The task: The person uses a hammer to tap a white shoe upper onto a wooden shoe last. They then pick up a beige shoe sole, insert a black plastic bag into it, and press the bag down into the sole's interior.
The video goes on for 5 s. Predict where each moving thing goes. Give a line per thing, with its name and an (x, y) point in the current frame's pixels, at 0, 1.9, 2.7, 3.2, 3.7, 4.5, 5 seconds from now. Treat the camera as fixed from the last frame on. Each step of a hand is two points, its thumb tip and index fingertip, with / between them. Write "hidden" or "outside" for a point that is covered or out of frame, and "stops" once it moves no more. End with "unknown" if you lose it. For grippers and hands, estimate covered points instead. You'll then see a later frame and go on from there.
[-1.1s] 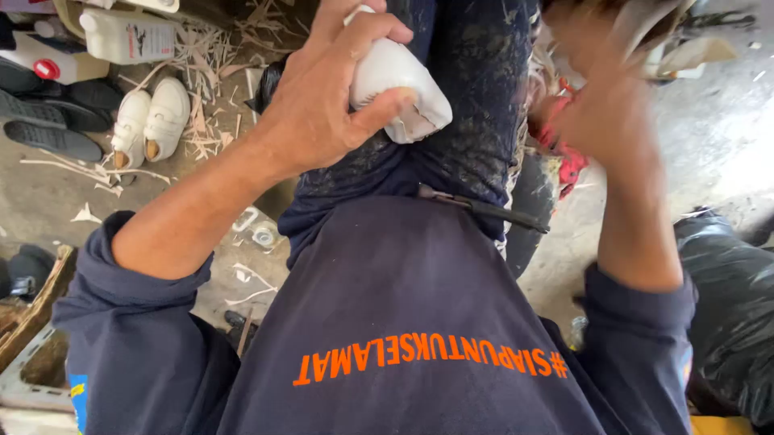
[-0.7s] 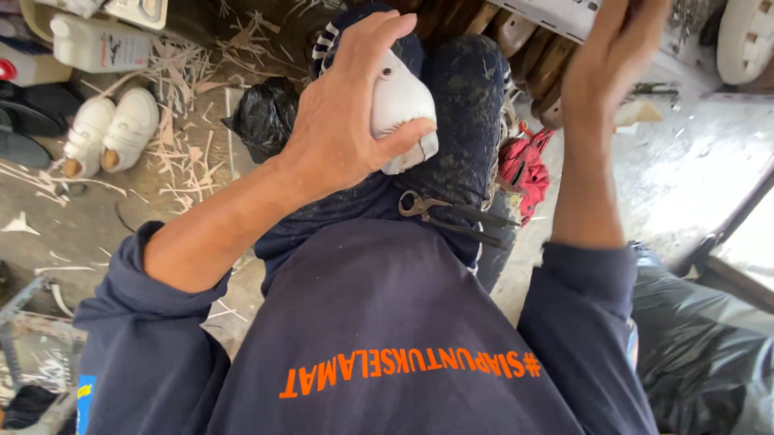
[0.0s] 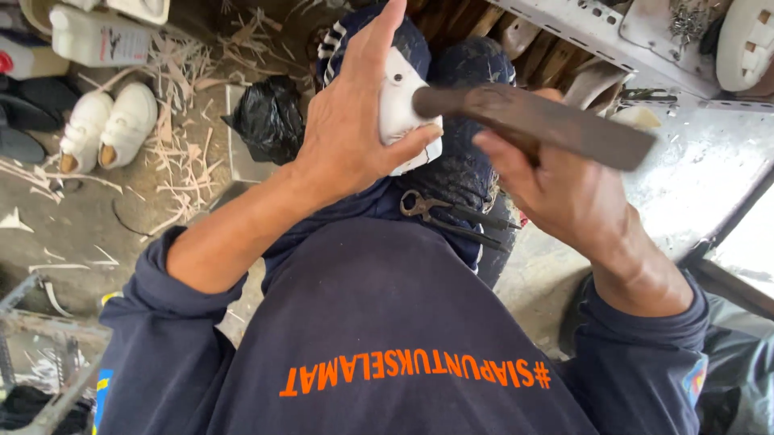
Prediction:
white shoe upper on wooden last: (405, 111) (405, 125) (413, 133) (401, 128) (390, 126) (402, 119) (366, 139)
cobbler's hammer with wooden handle: (526, 121) (468, 127) (467, 158) (478, 157) (453, 116) (423, 133) (553, 173)
left hand: (434, 129)/(389, 7) (329, 106)/(390, 86) (332, 116)/(389, 87) (323, 100)/(387, 85) (318, 96)/(380, 86) (312, 89)/(376, 80) (285, 50)/(363, 68)
right hand: (493, 140)/(510, 104) (449, 150)/(446, 153) (460, 159)/(457, 172) (441, 151)/(419, 120) (430, 130)/(444, 109) (403, 136)/(420, 119) (517, 158)/(539, 133)

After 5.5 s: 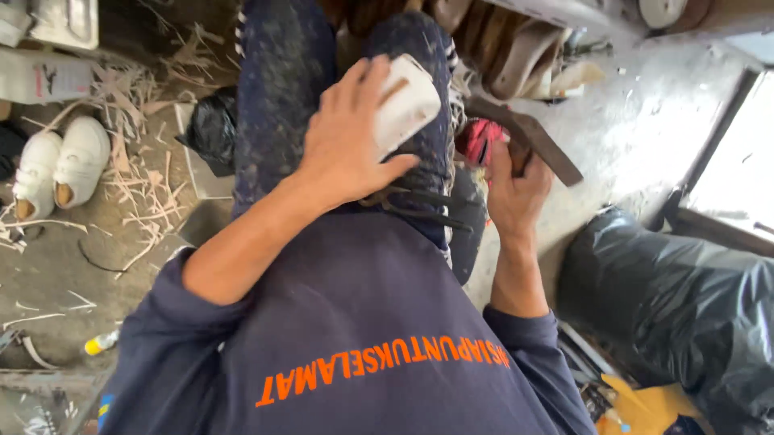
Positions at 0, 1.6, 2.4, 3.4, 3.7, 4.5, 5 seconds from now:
white shoe upper on wooden last: (397, 106) (333, 128) (424, 118) (430, 109) (426, 108) (370, 122) (337, 138)
cobbler's hammer with wooden handle: (524, 135) (473, 117) (548, 138) (554, 126) (527, 131) (499, 128) (442, 168)
left hand: (413, 161)/(384, 65) (398, 127)/(384, 101) (454, 133)/(421, 40) (451, 135)/(417, 40) (447, 137)/(412, 38) (402, 155)/(378, 88) (367, 161)/(339, 108)
right hand: (499, 145)/(503, 155) (453, 132)/(459, 124) (529, 147)/(517, 155) (529, 130)/(515, 145) (520, 137)/(511, 164) (480, 137)/(477, 124) (427, 181)/(441, 146)

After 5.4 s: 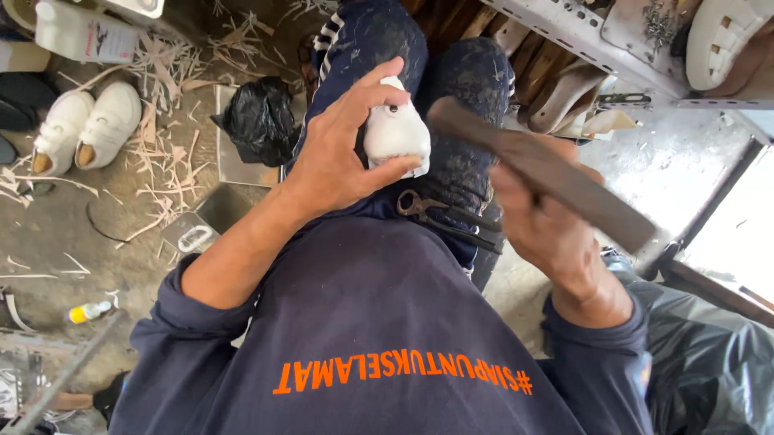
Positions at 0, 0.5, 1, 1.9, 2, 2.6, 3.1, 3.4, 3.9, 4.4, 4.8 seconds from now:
white shoe upper on wooden last: (397, 133) (389, 130) (378, 122) (346, 123) (345, 118) (372, 123) (434, 107) (437, 107) (449, 100) (446, 115) (439, 129)
cobbler's hammer with wooden handle: (535, 167) (507, 158) (460, 177) (418, 166) (428, 172) (511, 127) (406, 154) (406, 168) (601, 153) (621, 121) (580, 106)
left hand: (419, 156)/(402, 98) (400, 157)/(390, 97) (368, 148)/(360, 94) (317, 140)/(319, 97) (318, 140)/(319, 97) (319, 121)/(305, 80) (372, 138)/(346, 71) (373, 139)/(363, 69) (455, 129)/(444, 80) (442, 146)/(446, 133) (434, 154)/(445, 148)
right hand: (495, 169)/(499, 148) (482, 167)/(481, 164) (438, 178)/(446, 160) (389, 160)/(397, 150) (385, 158)/(394, 165) (484, 144)/(487, 123) (397, 167)/(403, 145) (397, 170)/(402, 152) (566, 150)/(551, 178) (577, 138)/(579, 152) (565, 127)/(576, 144)

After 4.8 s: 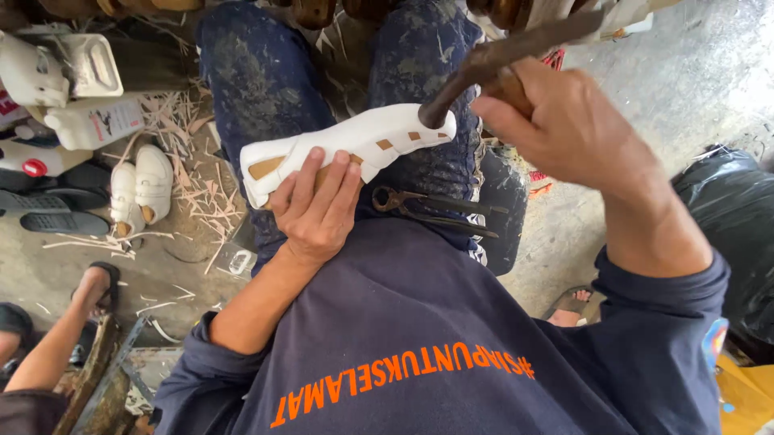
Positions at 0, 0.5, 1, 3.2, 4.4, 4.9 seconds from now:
white shoe upper on wooden last: (348, 145) (349, 150) (351, 149) (312, 142) (334, 123) (337, 132)
cobbler's hammer with wooden handle: (502, 63) (427, 33) (412, 33) hidden hidden hidden
left hand: (356, 171)/(359, 165) (356, 175)/(362, 170) (357, 176)/(364, 169) (285, 179)/(295, 114) (272, 114)/(351, 97) (271, 115)/(355, 97)
right hand: (490, 97)/(514, 111) (448, 49)/(484, 68) (432, 38)/(470, 70) outside (418, 58)/(410, 62) (418, 58)/(411, 64)

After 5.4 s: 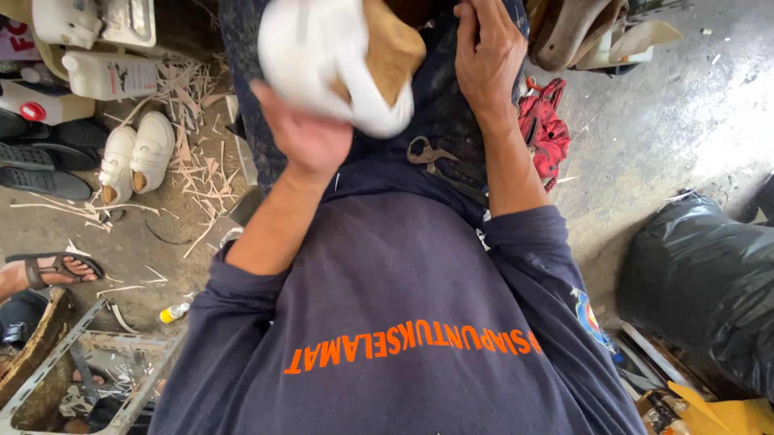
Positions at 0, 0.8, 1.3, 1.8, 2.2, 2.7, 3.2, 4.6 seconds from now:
white shoe upper on wooden last: (339, 63) (373, 87) (391, 107) (392, 91) (397, 89) (385, 81) (383, 70) (311, 65)
cobbler's hammer with wooden handle: hidden outside outside (525, 17) (488, 63) (446, 63) (449, 53) (491, 103)
left hand: (255, 89)/(295, 28) (356, 139)/(400, 90) (404, 126)/(375, 76) (406, 64)/outside (419, 72)/(386, 1) (406, 65)/outside (406, 61)/outside (243, 37)/outside
right hand: (473, 4)/(462, 12) outside unknown

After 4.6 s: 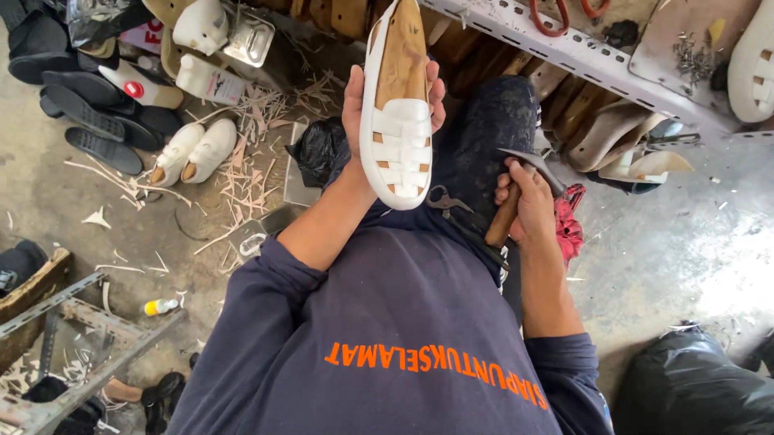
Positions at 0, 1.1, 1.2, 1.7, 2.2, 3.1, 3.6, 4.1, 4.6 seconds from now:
white shoe upper on wooden last: (398, 103) (402, 215) (399, 212) (397, 203) (398, 203) (368, 163) (347, 97) (350, 96) (366, 83)
cobbler's hammer with wooden handle: (522, 179) (461, 294) (455, 288) (437, 268) (427, 249) (525, 174) (623, 23) outside (601, 2)
left hand: (357, 70)/(427, 59) (382, 207)/(399, 196) (383, 205)/(396, 190) (381, 200)/(394, 180) (382, 197)/(391, 176) (337, 161)/(394, 160) (302, 92)/(364, 73) (305, 91)/(365, 72) (319, 77)/(384, 56)
right hand: (514, 163)/(508, 164) (411, 305)/(399, 261) (405, 300)/(393, 261) (386, 278)/(373, 252) (374, 267)/(368, 249) (520, 177)/(484, 167) (604, 42)/(607, 42) (591, 6)/outside (429, 161)/(442, 110)

